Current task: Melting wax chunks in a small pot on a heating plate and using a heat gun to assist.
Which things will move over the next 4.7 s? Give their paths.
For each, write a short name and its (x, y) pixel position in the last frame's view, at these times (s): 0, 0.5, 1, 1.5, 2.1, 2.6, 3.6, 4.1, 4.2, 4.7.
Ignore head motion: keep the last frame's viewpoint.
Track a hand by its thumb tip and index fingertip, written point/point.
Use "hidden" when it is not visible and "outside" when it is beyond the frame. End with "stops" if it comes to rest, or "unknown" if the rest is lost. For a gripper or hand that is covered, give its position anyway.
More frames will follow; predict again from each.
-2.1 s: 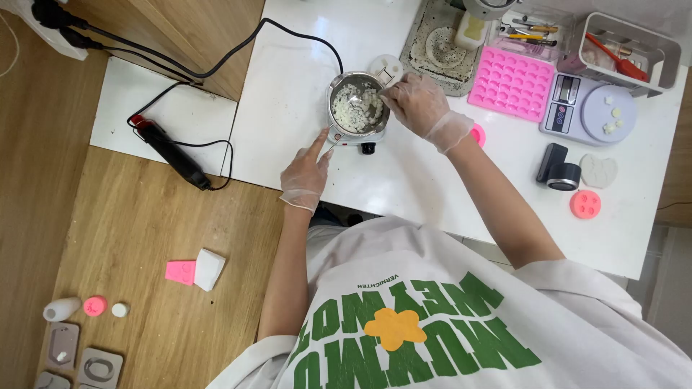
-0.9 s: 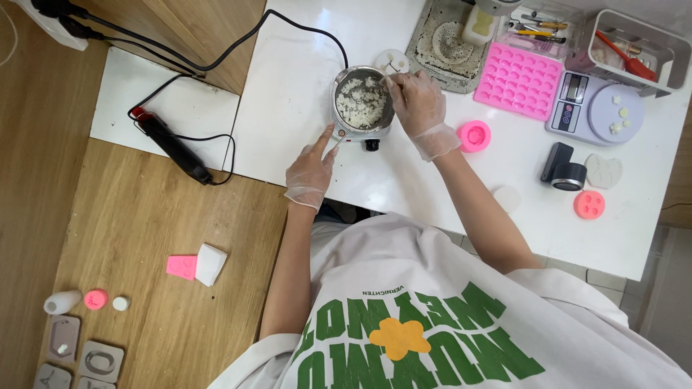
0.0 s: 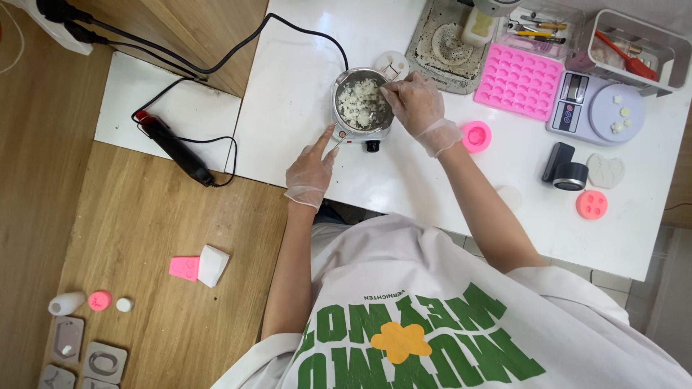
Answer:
thin gold metal stirring spoon: (382, 92) (390, 88) (387, 89) (385, 90) (381, 91) (385, 96) (387, 110) stops
right hand: (386, 94)/(387, 99) (388, 87)/(388, 94) (387, 92)/(389, 97) (389, 91)/(389, 97) (385, 92)/(386, 93) (392, 100)/(393, 104) (398, 106)/(391, 112) (412, 96)/(397, 103) stops

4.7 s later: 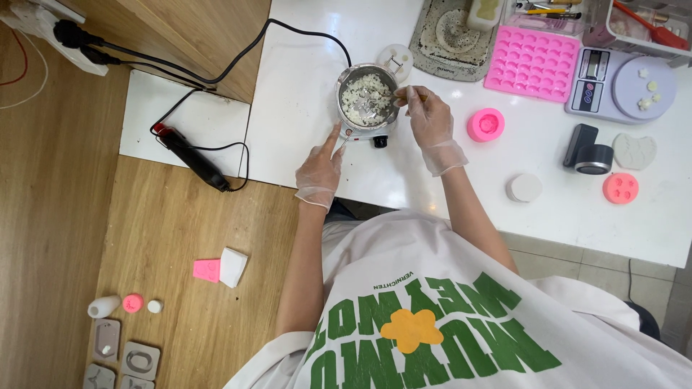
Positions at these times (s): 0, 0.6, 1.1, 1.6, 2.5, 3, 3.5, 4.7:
right hand: (410, 88)/(396, 96) (407, 95)/(395, 100) (405, 98)/(395, 103) (403, 101)/(394, 103) (408, 106)/(396, 103) (415, 108)/(402, 106) (408, 108)/(396, 107) (409, 105)/(399, 102)

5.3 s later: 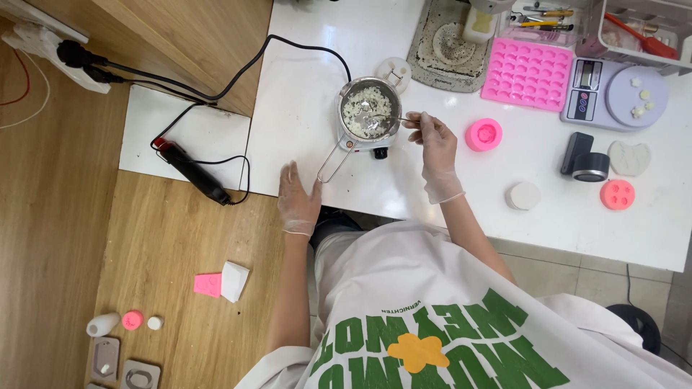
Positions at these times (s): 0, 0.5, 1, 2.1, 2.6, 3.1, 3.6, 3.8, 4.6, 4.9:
left hand: (321, 181)/(295, 163) (338, 213)/(320, 158) stops

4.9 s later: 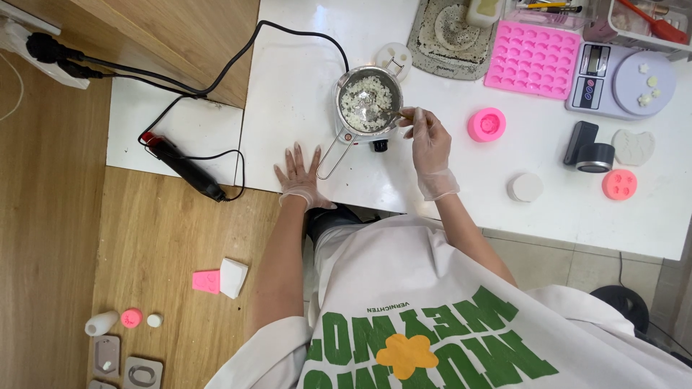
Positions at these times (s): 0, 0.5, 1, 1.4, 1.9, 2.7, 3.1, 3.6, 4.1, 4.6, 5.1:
thin gold metal stirring spoon: (396, 115) (396, 113) (396, 114) (397, 114) (398, 113) (397, 113) (398, 114) (398, 113) (398, 114) (399, 114) (393, 82)
right hand: (421, 108)/(403, 112) (421, 109)/(405, 111) (420, 109)/(404, 110) (420, 109)/(404, 110) (421, 110)/(405, 110) (421, 111)/(405, 110) (421, 111)/(405, 110) (421, 111)/(406, 111) (422, 111)/(406, 111) (422, 112)/(406, 112) (406, 75)/(397, 80)

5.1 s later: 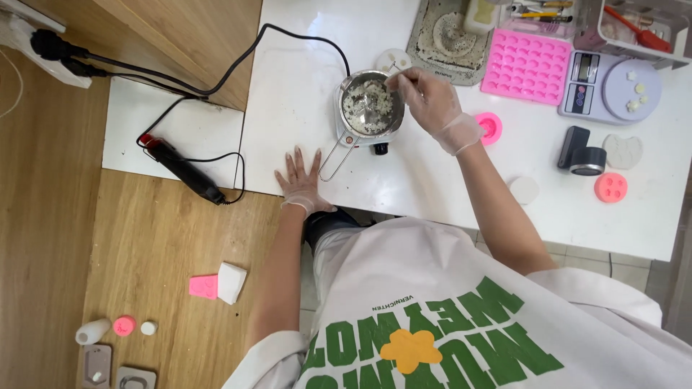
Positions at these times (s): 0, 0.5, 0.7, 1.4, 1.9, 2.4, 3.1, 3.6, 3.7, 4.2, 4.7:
thin gold metal stirring spoon: (388, 88) (380, 83) (376, 85) (392, 94) (397, 109) (383, 106) (391, 109) (384, 117) (381, 116) (383, 110) (376, 111)
left hand: (331, 211)/(316, 151) (322, 144)/(327, 147) (360, 162)/(340, 150) (353, 156)/(346, 158) stops
right hand: (400, 80)/(392, 86) (388, 77)/(382, 85) (382, 80)/(381, 85) (398, 97)/(407, 101) (404, 112)/(411, 120) (386, 110)/(389, 115) (396, 110)/(395, 119) (386, 117)/(384, 126) (383, 118)/(385, 123) (384, 110)/(385, 118) (373, 107)/(376, 117)

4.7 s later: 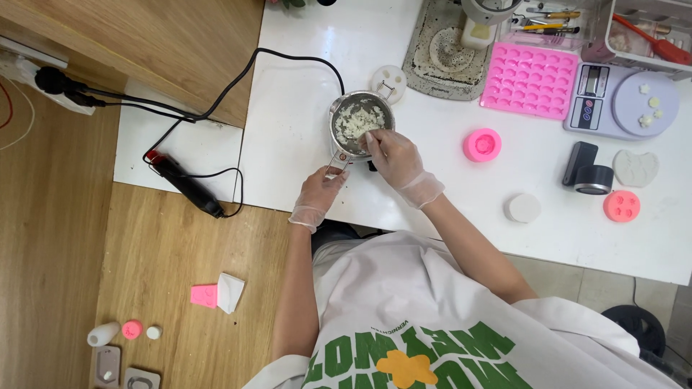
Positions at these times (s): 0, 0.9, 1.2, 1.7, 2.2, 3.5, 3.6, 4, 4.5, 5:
thin gold metal stirring spoon: (365, 136) (369, 128) (368, 123) (363, 121) (371, 111) (363, 116) (367, 115) (372, 114) (366, 115) (367, 116)
left hand: (348, 175)/(343, 176) (348, 175)/(344, 175) (349, 176)/(344, 177) (349, 174)/(345, 177) (349, 177)/(343, 182) (344, 174)/(336, 150) stops
right hand: (362, 133)/(366, 141) (369, 128)/(367, 141) (370, 125)/(369, 139) (363, 116)/(367, 131) (374, 107)/(369, 122) (362, 115)/(365, 112) (365, 114)/(365, 114) (374, 110)/(370, 111) (369, 113)/(369, 114) (368, 114)/(364, 116)

